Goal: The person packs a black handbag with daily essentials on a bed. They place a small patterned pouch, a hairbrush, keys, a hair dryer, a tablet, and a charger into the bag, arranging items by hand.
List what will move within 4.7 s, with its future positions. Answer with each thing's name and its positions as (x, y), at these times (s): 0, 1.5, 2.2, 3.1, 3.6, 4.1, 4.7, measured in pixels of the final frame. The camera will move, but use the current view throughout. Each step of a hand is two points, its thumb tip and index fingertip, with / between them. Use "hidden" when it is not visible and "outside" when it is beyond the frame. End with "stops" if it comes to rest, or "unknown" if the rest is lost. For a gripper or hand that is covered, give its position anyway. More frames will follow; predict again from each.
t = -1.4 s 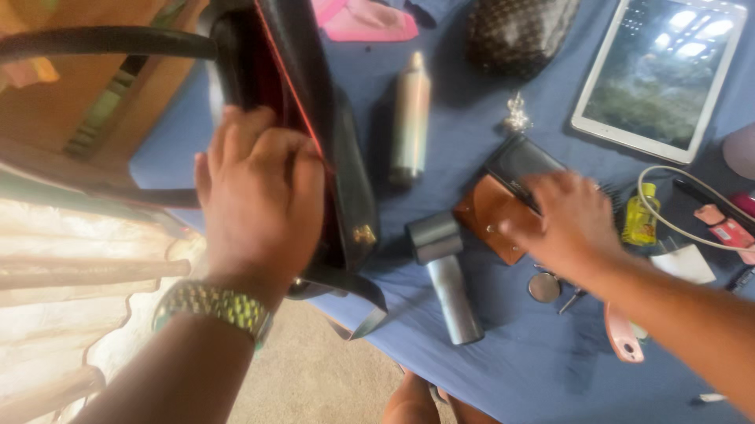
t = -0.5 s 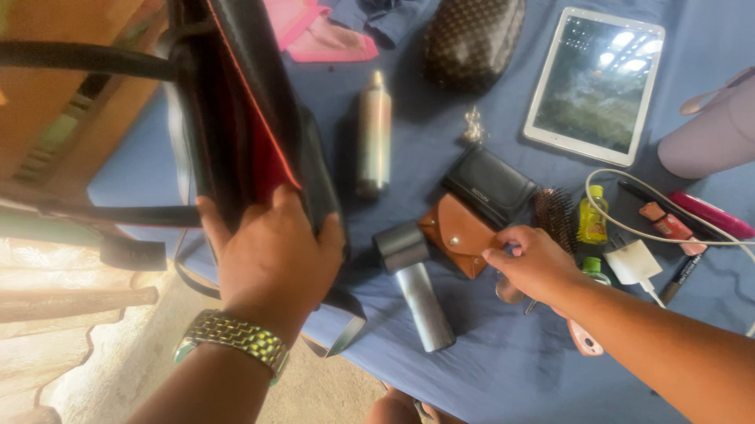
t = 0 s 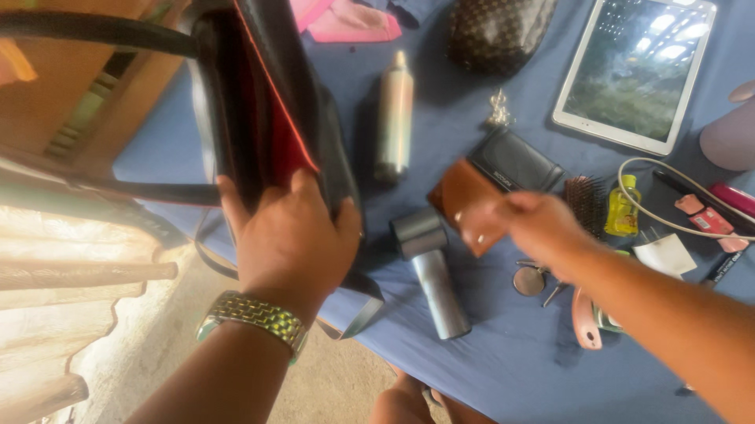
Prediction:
black handbag with red lining: (269, 130) (290, 125) (285, 132) (287, 161) (285, 148) (300, 144) (308, 147)
brown leather wallet: (468, 206) (472, 157) (460, 200) (350, 146) (313, 149) (360, 165) hidden
black wallet: (516, 164) (516, 221) (482, 277) (362, 217) hidden hidden hidden
left hand: (347, 202)/(308, 192) (397, 259)/(334, 146) (371, 286)/(327, 161) (298, 313)/(298, 248) (283, 267)/(287, 252) (275, 262)/(285, 251) (289, 252)/(300, 244)
right hand: (493, 209)/(494, 212) (513, 181)/(485, 166) (451, 229)/(445, 200) (323, 144)/(334, 145) (300, 181)/(318, 170) (354, 188)/(360, 166) (362, 227)/(368, 222)

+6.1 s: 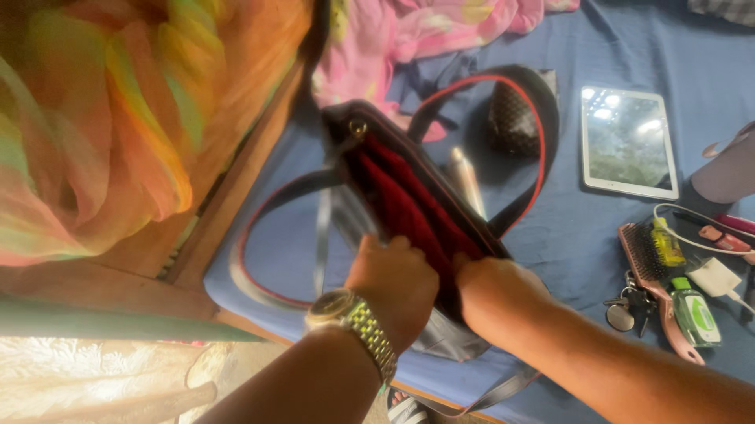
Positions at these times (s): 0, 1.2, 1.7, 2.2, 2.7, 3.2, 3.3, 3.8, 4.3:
black handbag with red lining: (413, 224) (470, 214) (446, 197) (531, 186) (521, 199) (430, 154) (415, 176) (433, 161) (445, 145)
left hand: (411, 296)/(412, 297) (593, 320)/(538, 313) (461, 249)/(428, 248) (535, 258)/(490, 243) (510, 270)/(471, 264) (416, 177)/(401, 186) (436, 205)/(417, 203) (453, 170)/(450, 172) (496, 118)/(475, 151)
right hand: (474, 282)/(468, 274) (603, 280)/(580, 262) (623, 282)/(598, 272) (599, 260)/(578, 253) (568, 252)/(531, 224) (552, 225)/(523, 190) (557, 224)/(529, 196) (575, 202)/(553, 190) (579, 181)/(559, 170)

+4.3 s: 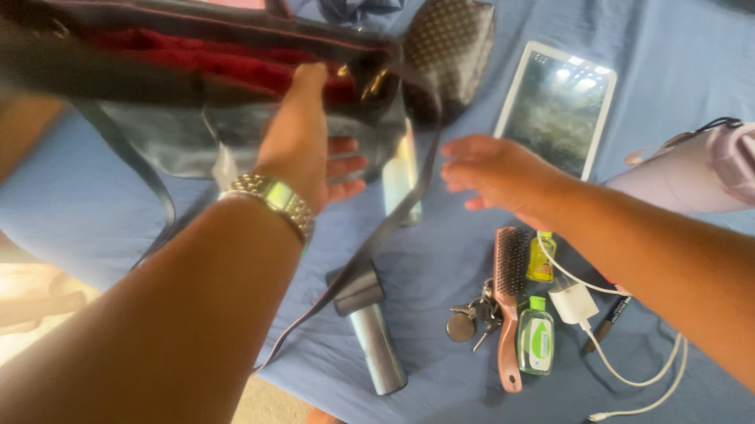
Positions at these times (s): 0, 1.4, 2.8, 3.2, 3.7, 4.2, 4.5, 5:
black handbag with red lining: (224, 92) (246, 104) (332, 61) stops
brown checkered pouch: (449, 53) (512, 151) (506, 269) (502, 272) (512, 271) (494, 271) (492, 279) (509, 280)
left hand: (317, 70)/(321, 110) (361, 92)/(360, 135) (486, 229)/(461, 197) (480, 260)/(477, 208) (460, 269)/(470, 258) (443, 275)/(439, 243) (453, 280)/(457, 256) (468, 300)/(452, 299)
right hand: (453, 174)/(447, 155) (540, 192)/(520, 196) (525, 245)/(481, 250) (498, 264)/(482, 247) (517, 265)/(533, 209) (521, 266)/(516, 216) (477, 302)/(481, 270) (467, 351)/(472, 347)

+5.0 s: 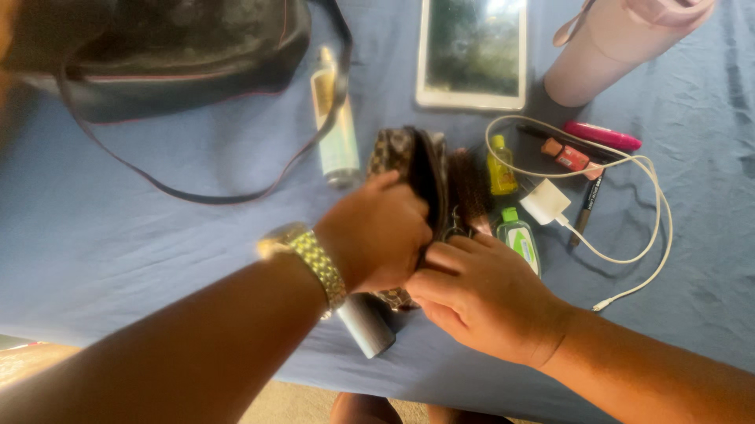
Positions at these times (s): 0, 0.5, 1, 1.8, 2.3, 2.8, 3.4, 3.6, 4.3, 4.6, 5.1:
brown checkered pouch: (409, 206) (399, 213) (410, 204) (389, 176) (378, 169) (370, 176) (372, 173) (371, 171) (397, 186) (395, 184) (408, 191)
green-capped sanitizer bottle: (517, 241) hidden hidden (511, 245) (497, 168) (400, 168) (402, 169) (402, 169) (408, 196) (408, 191) (418, 196)
small yellow bottle: (500, 166) (500, 166) (500, 166) (500, 166) (500, 166) hidden hidden hidden (481, 160) (496, 157) (424, 112)
white charger with cable: (544, 201) (544, 201) (544, 201) (544, 201) (544, 201) (544, 201) (544, 201) (544, 201) (544, 201) (527, 212) (533, 220)
left hand: (415, 253)/(403, 257) (452, 153)/(418, 186) (427, 126)/(407, 137) (430, 229)/(402, 229) (429, 248)/(402, 214) (409, 234)/(400, 223) (407, 231)/(395, 205) (399, 228)/(390, 205) (419, 242)/(395, 223) (423, 234)/(396, 215) (431, 249)/(411, 226)
right hand: (421, 301)/(423, 294) (410, 252)/(420, 221) (430, 185)/(432, 183) (505, 236)/(517, 214) (504, 164)/(523, 130) (406, 159)/(402, 141) (413, 138)/(412, 123) (424, 147)/(423, 124) (484, 180)/(495, 128) (491, 167)/(505, 114) (476, 128)/(473, 121)

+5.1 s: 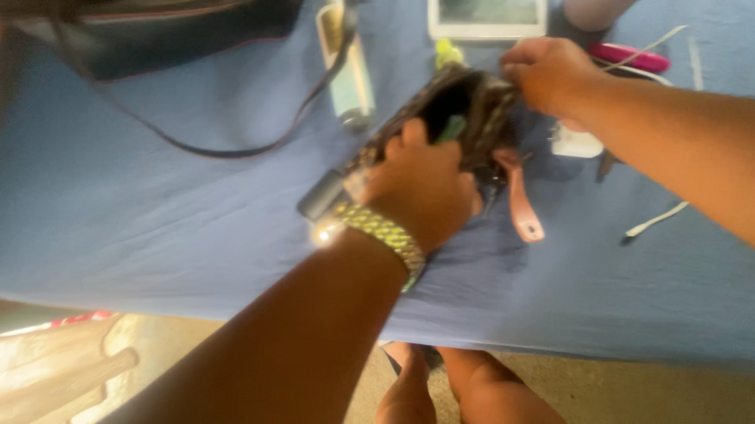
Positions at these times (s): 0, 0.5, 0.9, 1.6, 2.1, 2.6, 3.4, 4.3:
brown checkered pouch: (439, 132) (436, 128) (435, 132) (425, 176) (427, 171) (429, 149) (436, 124) (426, 107)
small yellow bottle: (448, 55) (448, 55) (466, 71) (493, 41) (477, 83) (472, 68) hidden hidden
pink lip tint tube: (617, 50) (617, 50) (617, 50) (617, 50) (617, 50) (617, 50) (617, 50) (471, 27)
left hand: (467, 187)/(445, 169) (466, 186)/(449, 171) (466, 181)/(444, 162) (447, 162)/(443, 173) (451, 153)/(440, 155) (459, 113)/(464, 117) (477, 109)/(468, 131) (443, 128)/(420, 104)
right hand: (503, 66)/(499, 61) (495, 104)/(456, 90) (499, 92)/(477, 85) (482, 71)/(481, 24) (467, 111)/(458, 82) (474, 83)/(468, 60) (527, 83)/(514, 78) (480, 44)/(485, 14)

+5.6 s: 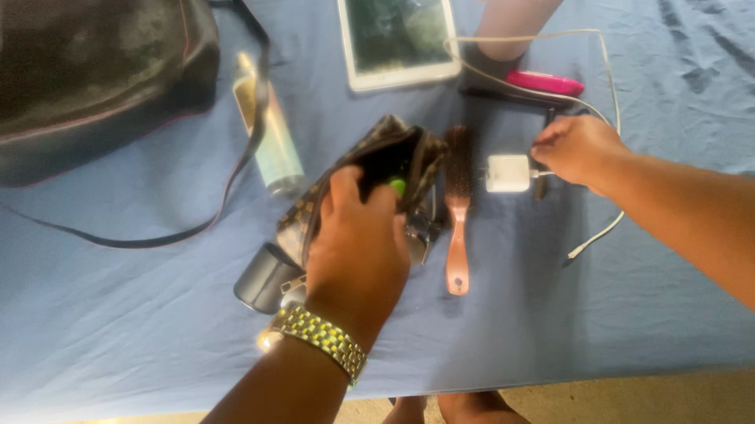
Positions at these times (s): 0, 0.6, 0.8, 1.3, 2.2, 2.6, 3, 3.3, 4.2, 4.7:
brown checkered pouch: (368, 183) (358, 181) (358, 180) (342, 180) (337, 183) (332, 182) (338, 166) (337, 166) (349, 159) (362, 173)
green-capped sanitizer bottle: (395, 191) (386, 186) (387, 183) (369, 180) hidden hidden hidden hidden hidden (383, 174)
black makeup pencil: (545, 151) (515, 143) (512, 129) (486, 113) (346, 127) hidden hidden hidden hidden hidden
black cosmetic pen: (510, 97) (510, 97) (510, 97) (482, 110) (320, 141) hidden hidden hidden hidden hidden
left hand: (403, 220)/(394, 196) (388, 220)/(385, 189) (388, 218)/(385, 189) (375, 211)/(366, 191) (338, 197)/(291, 147) (331, 208)/(295, 163) (336, 225)/(308, 182) (345, 238)/(337, 232) (367, 199)/(366, 197) (386, 210)/(374, 210)
right hand: (535, 153)/(538, 148) (525, 162)/(528, 138) (525, 138)/(514, 94) (505, 125)/(504, 112) (342, 146)/(330, 133) (354, 163)/(316, 163) (354, 156)/(331, 159) (349, 161)/(335, 159) (377, 184)/(371, 175) (455, 102)/(445, 96)

